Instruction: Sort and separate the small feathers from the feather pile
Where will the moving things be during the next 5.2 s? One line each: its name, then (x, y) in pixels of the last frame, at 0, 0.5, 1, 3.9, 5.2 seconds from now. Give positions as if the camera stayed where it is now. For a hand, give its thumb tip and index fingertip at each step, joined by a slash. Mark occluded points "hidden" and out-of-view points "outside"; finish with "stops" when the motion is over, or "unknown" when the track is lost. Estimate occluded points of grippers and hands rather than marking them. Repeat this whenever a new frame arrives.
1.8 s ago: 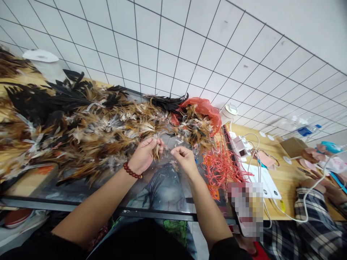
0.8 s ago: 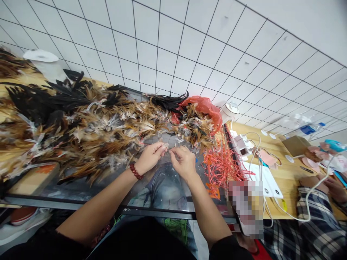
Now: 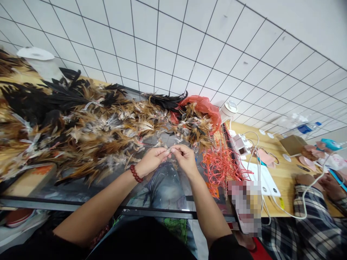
small brown feather bundle tied with red string: (168, 155) (172, 161) hidden (158, 143) (168, 148)
left hand: (170, 152)/(169, 159) (171, 160)/(169, 167) (165, 157)/(164, 162) (160, 140)/(161, 142) (165, 146)/(170, 149)
right hand: (173, 150)/(171, 148) (174, 151)/(171, 153) (170, 160)/(166, 162) (171, 166)/(174, 166) (170, 149)/(171, 152)

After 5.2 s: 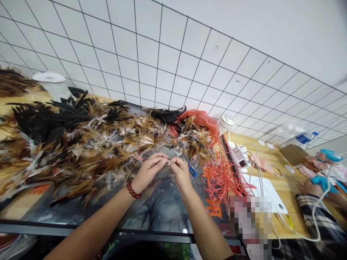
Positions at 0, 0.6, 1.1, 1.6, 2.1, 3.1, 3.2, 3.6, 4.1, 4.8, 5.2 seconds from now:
small brown feather bundle tied with red string: (168, 162) (170, 153) (170, 158) (171, 157) (168, 163) (170, 161) (169, 161) (170, 161) (169, 160) (167, 162) (167, 163)
left hand: (165, 161)/(170, 164) (169, 165)/(170, 162) (170, 168)/(168, 168) (171, 167)/(171, 167) (170, 171)/(168, 173) (171, 167)/(169, 169) (171, 167)/(170, 169) (169, 166)/(170, 168) (168, 166)/(168, 165) stops
right hand: (170, 164)/(171, 167) (169, 161)/(168, 165) (170, 163)/(169, 166) (170, 162)/(170, 164) (166, 167)/(167, 169) (174, 164)/(169, 160) (173, 165)/(166, 162) (173, 167)/(168, 164) (172, 167)/(168, 167) (171, 166)/(166, 157) (172, 164)/(170, 157)

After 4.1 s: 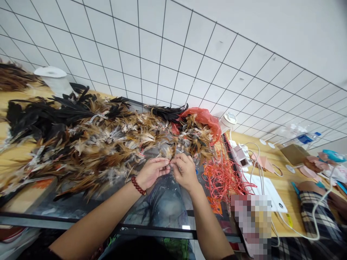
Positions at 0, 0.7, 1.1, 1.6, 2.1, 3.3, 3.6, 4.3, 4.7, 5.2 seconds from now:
left hand: (169, 163)/(169, 162) (168, 163)/(169, 162) (167, 162)/(169, 160) (166, 163)/(170, 163) (166, 163)/(170, 162) (159, 153)/(156, 156) (157, 152)/(154, 154) (171, 165)/(169, 160) (169, 161)/(169, 159) (169, 163)/(172, 166)
right hand: (173, 163)/(170, 163) (173, 163)/(168, 154) (174, 161)/(172, 154) (172, 163)/(170, 155) (172, 163)/(166, 160) (178, 161)/(176, 164) (166, 163)/(167, 166) (171, 161)/(171, 165) (173, 160)/(172, 164) (175, 162)/(168, 153)

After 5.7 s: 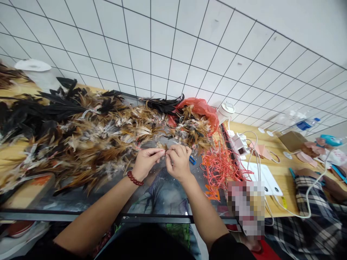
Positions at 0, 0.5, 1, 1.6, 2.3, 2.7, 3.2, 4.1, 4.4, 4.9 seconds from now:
small brown feather bundle tied with red string: (164, 149) (165, 150) (165, 150) (164, 151) (164, 150) (165, 152) (165, 149) (160, 141) (162, 146) (165, 151)
left hand: (165, 153)/(166, 151) (166, 155)/(163, 152) (164, 155)/(164, 153) (162, 155)/(165, 155) (161, 155)/(162, 154) (166, 159)/(157, 156) (161, 147)/(168, 158) (163, 155)/(162, 151) (162, 151)/(161, 150) (166, 158)/(167, 148)
right hand: (168, 155)/(167, 155) (169, 157)/(168, 157) (169, 154)/(164, 147) (168, 152)/(163, 151) (168, 153)/(165, 153) (172, 150)/(169, 151) (172, 153)/(169, 152) (167, 154)/(165, 155) stops

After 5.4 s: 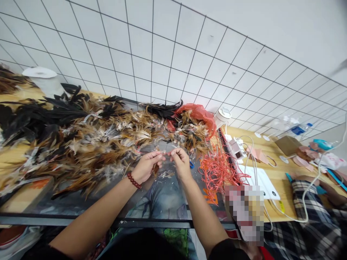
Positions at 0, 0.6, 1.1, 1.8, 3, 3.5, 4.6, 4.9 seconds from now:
small brown feather bundle tied with red string: (156, 166) (160, 160) (156, 169) (162, 169) (166, 166) (164, 167) (160, 168) (161, 161)
right hand: (173, 152)/(172, 155) (165, 154)/(166, 157) (167, 153)/(165, 155) (166, 154)/(168, 160) (169, 155)/(166, 158) (169, 155)/(167, 158) (165, 156)/(163, 155) (166, 154)/(166, 154)

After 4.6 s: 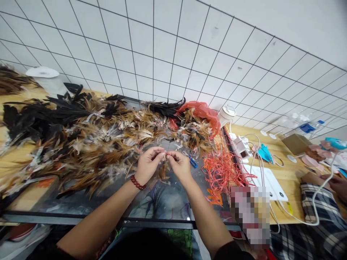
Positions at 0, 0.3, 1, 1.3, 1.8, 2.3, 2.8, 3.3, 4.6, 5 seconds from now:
small brown feather bundle tied with red string: (163, 168) (163, 162) (162, 165) (162, 168) (162, 161) (165, 167) (163, 172) (165, 169) (163, 165) (163, 161)
left hand: (164, 154)/(164, 151) (166, 157)/(169, 154) (167, 157)/(167, 153) (169, 158)/(169, 158) (163, 154)/(161, 154) (167, 158)/(167, 159) (167, 159)/(168, 161) (167, 155)/(166, 157) (167, 160)/(166, 155) (163, 157)/(162, 152)
right hand: (168, 156)/(165, 155) (169, 154)/(168, 154) (170, 154)/(169, 155) (170, 154)/(168, 155) (171, 151)/(170, 155) (173, 150)/(173, 155) (167, 156)/(166, 160) (168, 155)/(166, 159) (168, 154)/(168, 158) (165, 157)/(165, 156)

